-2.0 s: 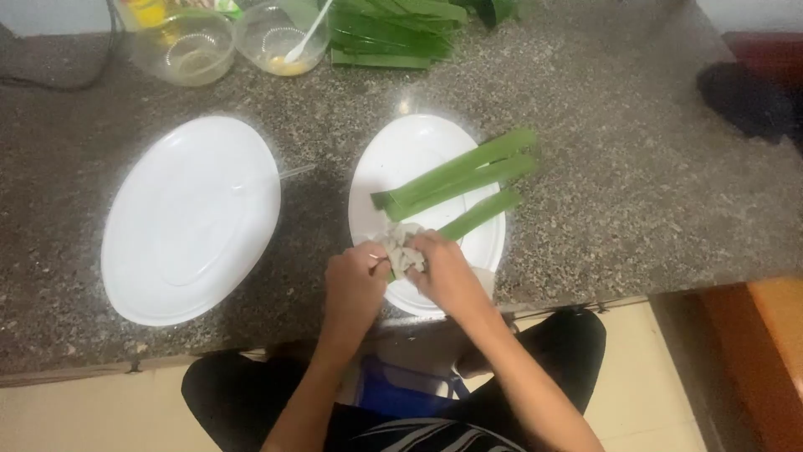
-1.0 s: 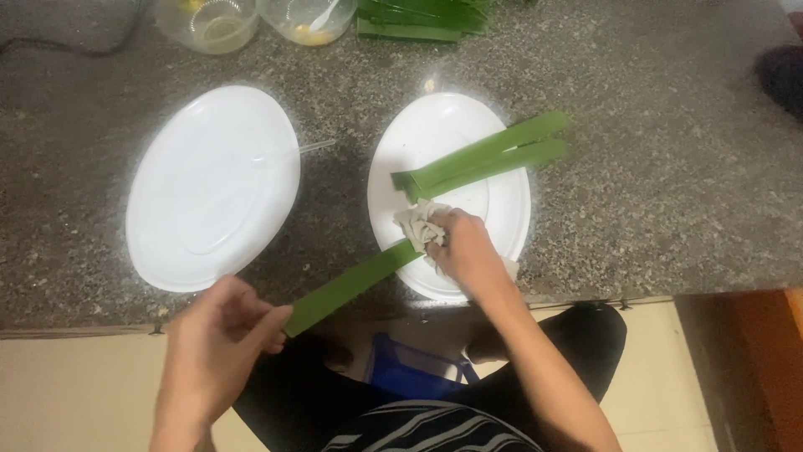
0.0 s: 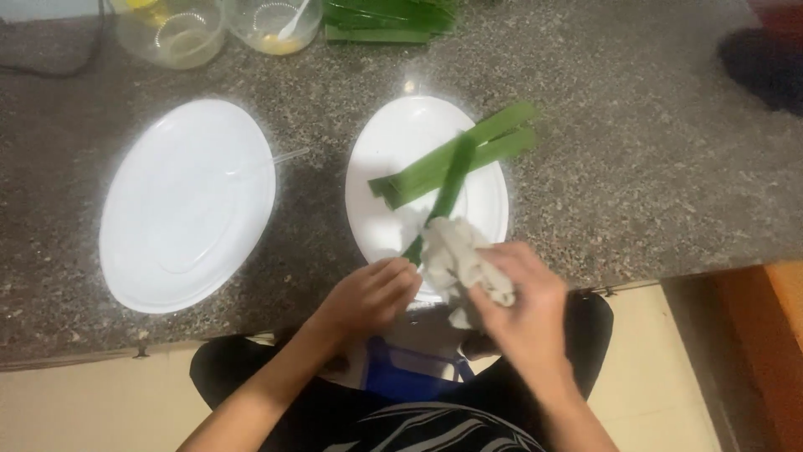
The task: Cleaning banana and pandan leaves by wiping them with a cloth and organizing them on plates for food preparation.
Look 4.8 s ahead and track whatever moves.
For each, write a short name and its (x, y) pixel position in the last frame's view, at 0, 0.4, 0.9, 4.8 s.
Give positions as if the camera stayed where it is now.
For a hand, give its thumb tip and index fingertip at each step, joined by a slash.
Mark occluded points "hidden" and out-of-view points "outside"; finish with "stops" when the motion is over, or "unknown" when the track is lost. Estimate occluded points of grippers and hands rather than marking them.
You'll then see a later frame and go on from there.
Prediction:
crumpled off-white cloth: (462, 264) (415, 266) (418, 252) (522, 243)
long green leaf strip: (445, 201) (474, 223) (418, 253) hidden
left hand: (413, 281)/(418, 282) (413, 312)/(407, 305) (366, 328)/(360, 327) outside
right hand: (461, 280)/(466, 257) (421, 275)/(411, 255) (429, 265)/(419, 249) (627, 247)/(645, 224)

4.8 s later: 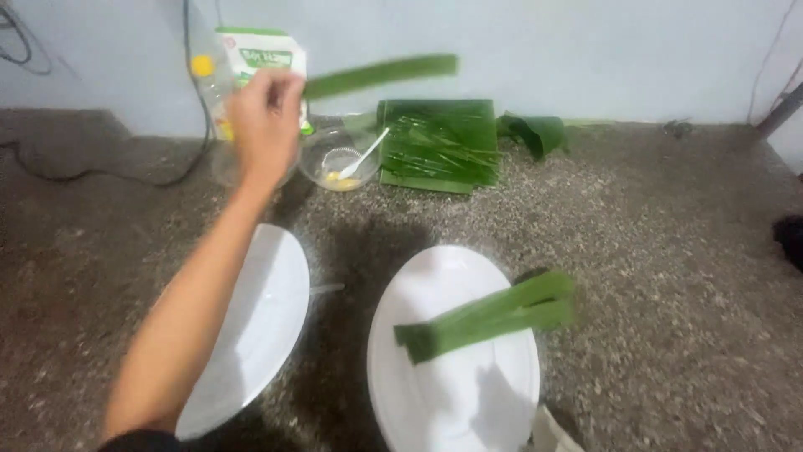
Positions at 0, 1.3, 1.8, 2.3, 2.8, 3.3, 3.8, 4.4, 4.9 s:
crumpled off-white cloth: (552, 434) (428, 425) (431, 420) (433, 425) outside outside (435, 435) (431, 444) outside
long green leaf strip: (379, 74) (485, 398) (404, 446) outside outside (506, 418) outside outside (512, 337)
left hand: (299, 85)/(300, 91) (402, 443)/(397, 427) outside outside outside outside outside outside (418, 359)/(407, 348)
right hand: outside (428, 441)/(433, 406) (431, 433)/(437, 391) (437, 433)/(440, 400) outside outside/(433, 447) (456, 447)/(441, 425) (453, 443)/(445, 432) outside

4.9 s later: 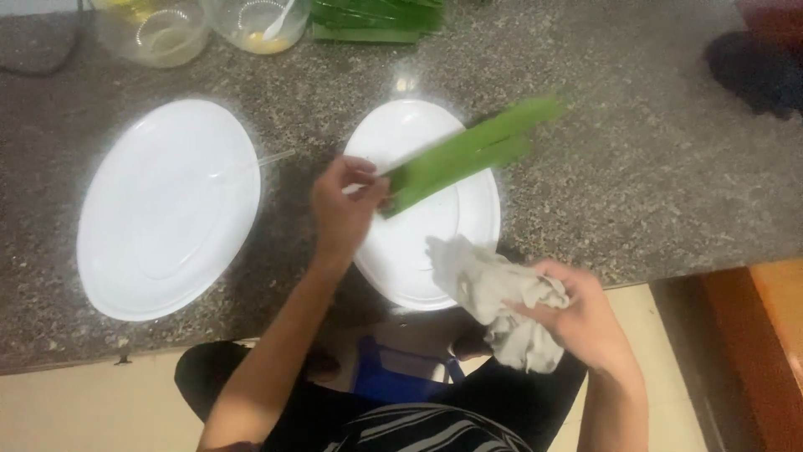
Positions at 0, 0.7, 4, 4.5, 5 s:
crumpled off-white cloth: (508, 301) (538, 318) hidden hidden (568, 314)
long green leaf strip: (470, 142) (458, 153) hidden hidden hidden
stack of green leaf strips: (452, 164) (455, 159) (424, 133) stops
short green leaf strip: hidden hidden outside outside (386, 208)
left hand: (385, 182)/(372, 173) (454, 185)/(423, 178) outside outside (428, 174)/(425, 176)
right hand: (504, 309)/(506, 291) (537, 322)/(541, 300) unknown

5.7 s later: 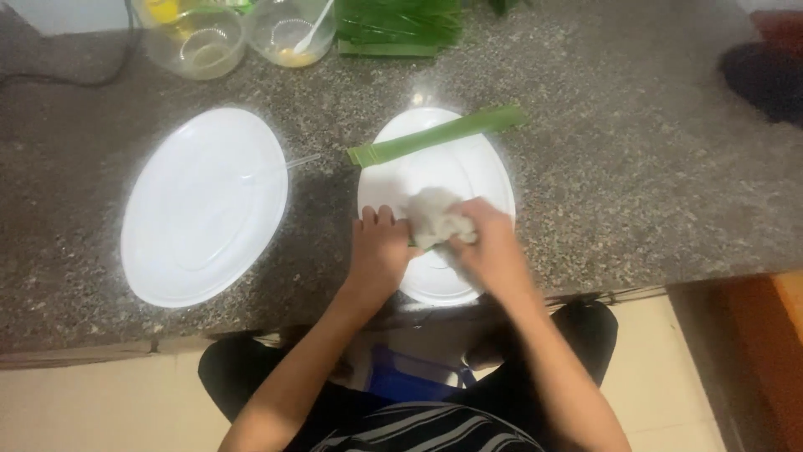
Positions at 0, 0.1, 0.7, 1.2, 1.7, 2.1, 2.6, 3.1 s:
crumpled off-white cloth: (439, 220) (427, 229) (423, 225) (453, 230) (441, 240) (440, 245) (468, 248) (518, 290)
stack of green leaf strips: (438, 134) (438, 134) (438, 134) (438, 134) (438, 134) (438, 134) (438, 134) (449, 151)
short green leaf strip: (419, 244) (421, 244) (418, 257) (386, 243) (461, 231) (434, 261) (419, 194) (425, 177)
left hand: (418, 253)/(401, 239) (418, 252)/(403, 239) (410, 252)/(393, 248) (356, 255)/(347, 258) (446, 268)/(443, 275) (416, 273)/(407, 281) (375, 207)/(368, 208) (405, 177)/(395, 198)
right hand: (449, 244)/(448, 219) (428, 250)/(425, 225) (428, 250)/(419, 228) (454, 229)/(456, 211) (448, 263)/(440, 244) (447, 259)/(443, 239) (463, 255)/(472, 231) (511, 286)/(518, 278)

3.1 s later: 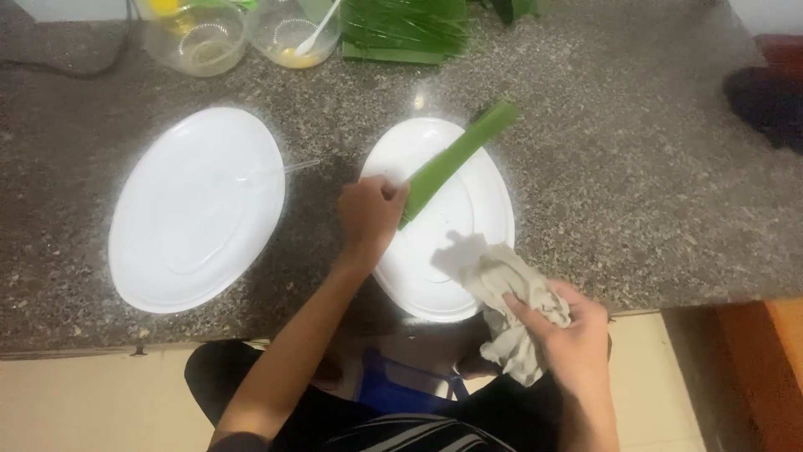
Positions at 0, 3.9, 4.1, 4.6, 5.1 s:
crumpled off-white cloth: (517, 308) (563, 347) (565, 358) (505, 249) (451, 193)
stack of green leaf strips: (452, 159) (434, 141) stops
bunch of thin leaf strands: (406, 28) (458, 166) (474, 154) (444, 225) (447, 211)
left hand: (406, 184)/(395, 206) (474, 152)/(474, 162) (498, 148)/(486, 154) (448, 233)/(448, 231) (434, 227)/(430, 228)
right hand: (510, 303)/(518, 296) (568, 372)/(575, 337) (570, 378)/(566, 347) (496, 263)/(513, 244) (447, 218)/(453, 194)

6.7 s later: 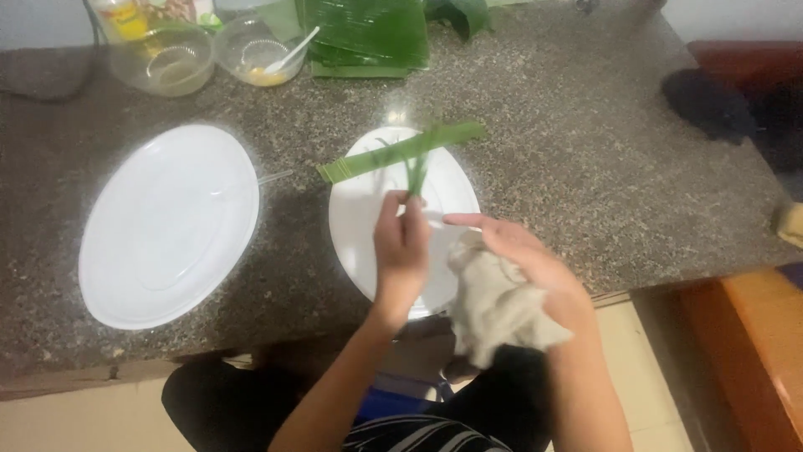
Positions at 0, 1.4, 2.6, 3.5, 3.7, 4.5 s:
crumpled off-white cloth: (496, 304) (450, 291) (497, 305) (534, 233) (530, 256) (513, 271)
bunch of thin leaf strands: (414, 188) (418, 229) (428, 266) (399, 199) (415, 227) (423, 223)
left hand: (414, 202)/(423, 208) (400, 251)/(404, 246) (386, 272)/(402, 272) (393, 202)/(389, 222) (402, 238)/(391, 244) (384, 245)/(384, 247)
right hand: (486, 232)/(453, 222) (418, 232)/(429, 255) (433, 287)/(453, 295) (505, 184)/(498, 199) (508, 209)/(500, 222) (492, 222)/(487, 232)

